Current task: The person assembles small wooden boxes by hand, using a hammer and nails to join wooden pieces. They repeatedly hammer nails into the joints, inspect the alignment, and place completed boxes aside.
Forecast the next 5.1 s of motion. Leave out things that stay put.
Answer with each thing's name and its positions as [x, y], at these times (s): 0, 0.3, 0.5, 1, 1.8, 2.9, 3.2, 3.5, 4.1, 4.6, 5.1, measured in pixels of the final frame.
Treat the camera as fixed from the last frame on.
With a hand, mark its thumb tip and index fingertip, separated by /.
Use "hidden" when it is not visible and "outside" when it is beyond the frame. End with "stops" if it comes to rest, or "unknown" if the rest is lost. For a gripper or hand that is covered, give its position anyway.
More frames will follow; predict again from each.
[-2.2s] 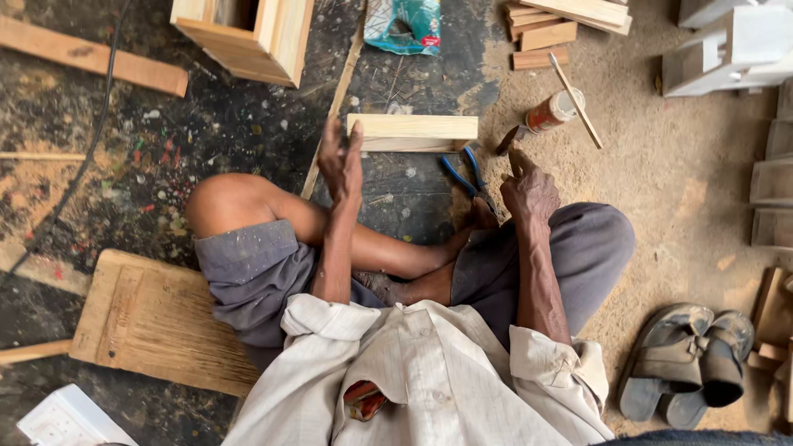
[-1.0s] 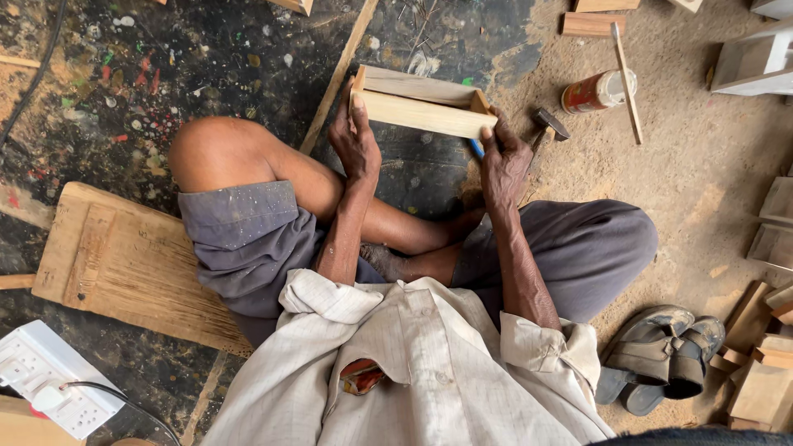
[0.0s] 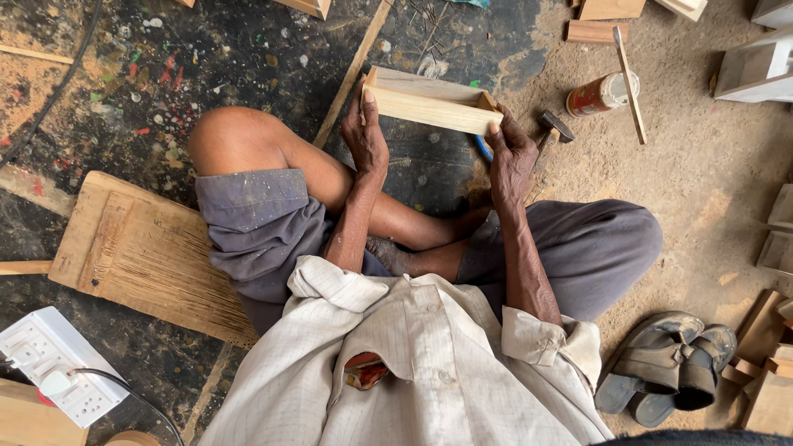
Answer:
small rectangular wooden frame: [432, 102] [445, 103] [445, 106] [442, 109] [444, 109] [443, 84] [445, 65] [447, 69] [455, 86] [457, 83] [450, 86]
wooden-handled hammer: [544, 150] [544, 150] [544, 150] [544, 150] [544, 150] [543, 144] [546, 151] [580, 120] [522, 96] [523, 96] [596, 117]
left hand: [367, 91]/[366, 77] [385, 98]/[374, 78] [387, 92]/[375, 77] [382, 76]/[373, 106] [388, 75]/[380, 61] [405, 73]/[384, 39] [396, 41]/[396, 24] [422, 62]/[413, 20] [467, 93]/[461, 51] [464, 93]/[454, 51] [407, 82]/[399, 46]
right hand: [495, 124]/[503, 107] [507, 119]/[516, 104] [513, 105]/[518, 89] [515, 84]/[508, 113] [526, 94]/[500, 77] [517, 136]/[552, 116] [528, 139]/[563, 124] [549, 125]/[605, 108] [504, 104]/[527, 74] [502, 104]/[524, 63] [566, 138]/[609, 100]

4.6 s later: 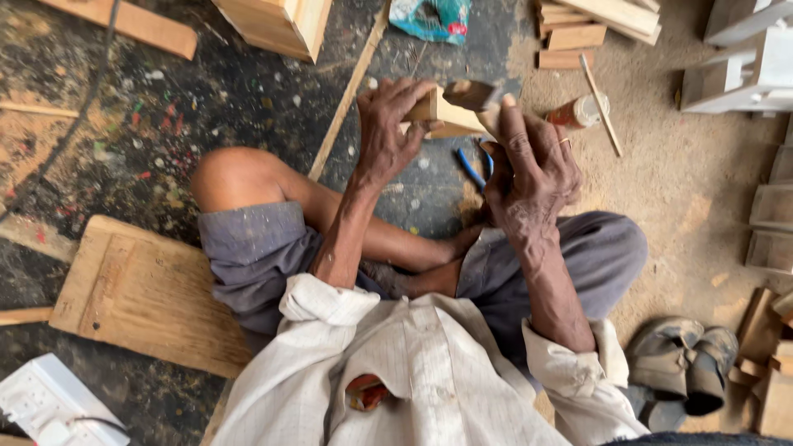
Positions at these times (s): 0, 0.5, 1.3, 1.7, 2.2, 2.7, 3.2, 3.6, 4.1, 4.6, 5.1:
small rectangular wooden frame: [440, 114] [434, 116] [407, 134] [412, 140] [413, 140] [418, 135] [422, 128] [430, 129] [440, 136] [437, 129] [421, 124]
wooden-handled hammer: [493, 124] [563, 138] [540, 143] [534, 139] [525, 152] [525, 149] [530, 156] [464, 132] [403, 135] [408, 129] [458, 213]
left hand: [446, 122]/[435, 86] [393, 116]/[384, 84] [421, 129]/[420, 117] [428, 134]/[423, 125] [432, 135]/[428, 121] [431, 128]/[431, 113] [445, 130]/[447, 97] [460, 120]/[451, 111] [476, 128]/[467, 114] [468, 129]/[460, 110] [429, 122]/[453, 86]
right hand: [482, 130]/[497, 94] [546, 157]/[581, 121] [525, 162]/[547, 135] [522, 157]/[540, 132] [517, 169]/[529, 141] [520, 171]/[534, 137] [518, 176]/[554, 141] [466, 149]/[470, 123] [421, 155]/[405, 118] [424, 157]/[407, 115] [449, 212]/[457, 183]

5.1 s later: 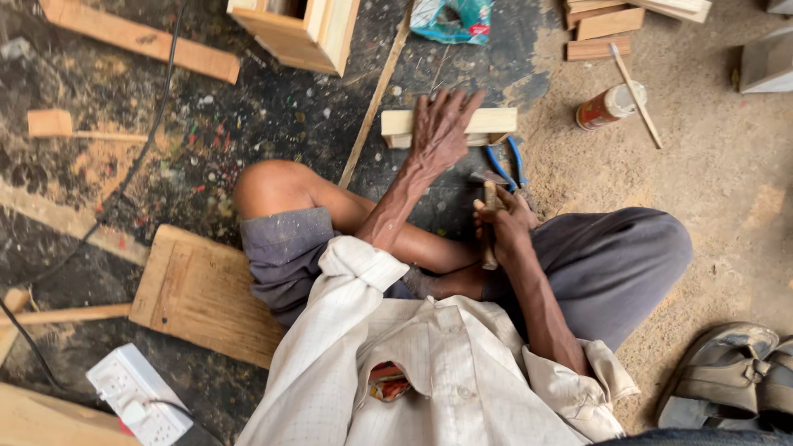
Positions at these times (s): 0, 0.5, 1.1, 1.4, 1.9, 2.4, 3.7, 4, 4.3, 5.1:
small rectangular wooden frame: [449, 126] [424, 121] [478, 152] [492, 155] [484, 148] [445, 149] [426, 134] [424, 128] [422, 126] [422, 121]
wooden-handled hammer: [489, 213] [467, 194] [478, 205] [478, 205] [478, 205] [475, 208] [507, 123] [513, 115] [509, 131] [486, 194]
left hand: [457, 123]/[480, 86] [412, 113]/[423, 86] [454, 137]/[445, 86] [455, 149]/[451, 95] [455, 148]/[436, 98] [464, 143]/[457, 113] [444, 126]/[447, 110] [439, 125]/[447, 103] [439, 126]/[445, 103] [439, 124]/[419, 72]
right hand: [480, 212]/[490, 183] [449, 198]/[472, 174] [510, 150]/[547, 119] [533, 154]/[569, 123] [502, 163]/[548, 127] [479, 176]/[485, 146] [497, 154]/[514, 115] [507, 150]/[516, 112] [518, 162]/[520, 124] [484, 202]/[494, 171]

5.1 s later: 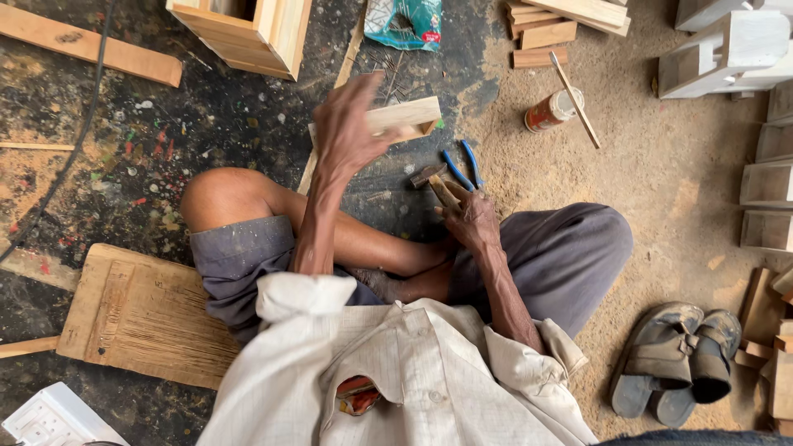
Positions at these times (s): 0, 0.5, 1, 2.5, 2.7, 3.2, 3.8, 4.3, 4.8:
small rectangular wooden frame: [378, 126] [384, 133] [392, 158] [405, 131] [403, 137] [402, 131] [399, 134] [396, 130] [406, 136]
wooden-handled hammer: [445, 196] [439, 199] [439, 199] [439, 199] [439, 199] [439, 199] [439, 199] [443, 200] [490, 166]
left hand: [396, 129]/[373, 77] [322, 140]/[324, 137] [331, 172]/[328, 156] [343, 85]/[352, 112] [341, 104]/[354, 122] [341, 98]/[341, 126] [335, 100]/[342, 124] [347, 69]/[342, 97] [367, 93]/[360, 105]
right hand: [442, 205]/[450, 174] [444, 122]/[447, 105] [457, 162]/[462, 144] [456, 75]/[449, 100] [458, 83]/[449, 107] [448, 72]/[443, 98] [460, 104]/[469, 79] [451, 217]/[450, 173] [483, 188]/[507, 148]

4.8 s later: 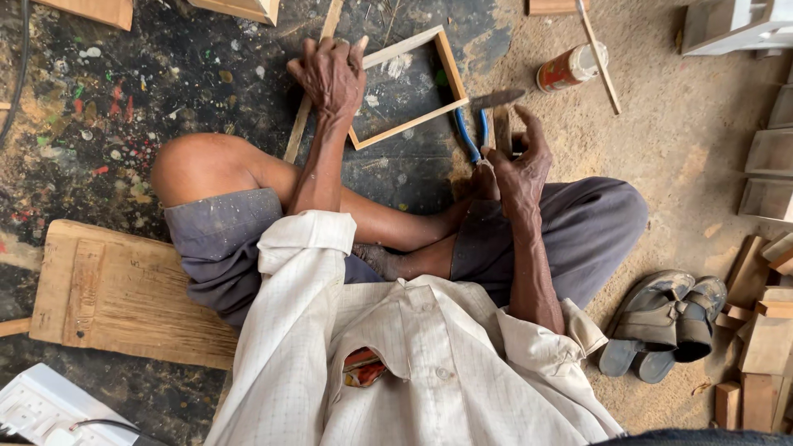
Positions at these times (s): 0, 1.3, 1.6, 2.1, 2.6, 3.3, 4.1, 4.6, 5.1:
small rectangular wooden frame: [400, 88] [379, 91] [381, 93] [380, 99] [380, 98] [386, 98] [389, 98] [385, 86] [384, 84]
wooden-handled hammer: [502, 130] [500, 126] [499, 93] [470, 75] [466, 74] [503, 81] [473, 79] [507, 100] [505, 125]
left hand: [357, 36]/[348, 50] [383, 42]/[398, 25] [402, 84]/[378, 37] [393, 97]/[378, 54] [392, 97]/[379, 51] [404, 88]/[387, 37] [399, 92]/[388, 45] [363, 55]/[336, 17] [335, 83]/[327, 75]
right hand: [485, 151]/[514, 106] [482, 144]/[521, 109] [486, 116]/[525, 78] [464, 96]/[466, 67] [460, 101]/[470, 58] [488, 100]/[514, 54] [455, 103]/[464, 63] [495, 113]/[518, 68] [457, 101]/[459, 84]

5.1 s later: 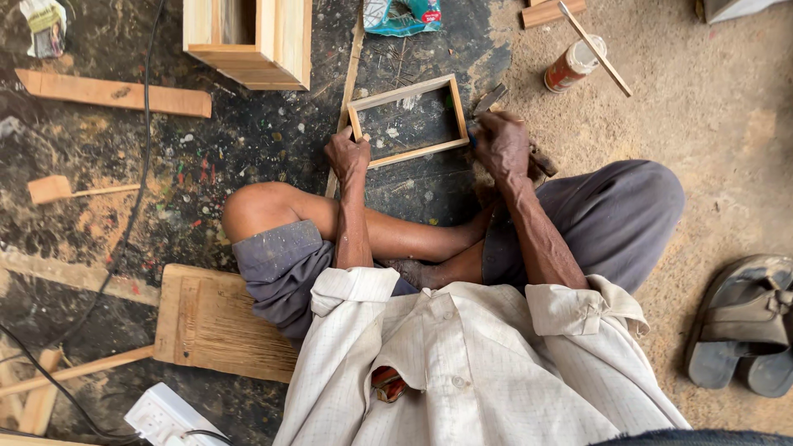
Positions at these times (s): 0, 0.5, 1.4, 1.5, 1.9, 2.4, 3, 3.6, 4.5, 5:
wooden-handled hammer: [511, 129] [511, 129] [503, 123] [505, 122] [457, 118] [435, 121] [427, 123] [463, 132] [467, 173] [485, 104]
left hand: [366, 129]/[359, 124] [365, 151]/[353, 137] [377, 113]/[358, 77] [388, 116]/[372, 74] [423, 132]/[408, 96] [420, 136]/[410, 95] [420, 131]/[405, 95] [404, 130]/[391, 96] [413, 131]/[403, 84] [417, 114]/[414, 104]
right hand: [475, 122]/[476, 107] [446, 139]/[460, 139] [503, 132]/[506, 113] [509, 123]/[516, 95] [483, 132]/[495, 87] [479, 128]/[471, 101] [472, 138]/[456, 103] [493, 137]/[495, 106] [473, 180]/[480, 150] [507, 118]/[500, 95]

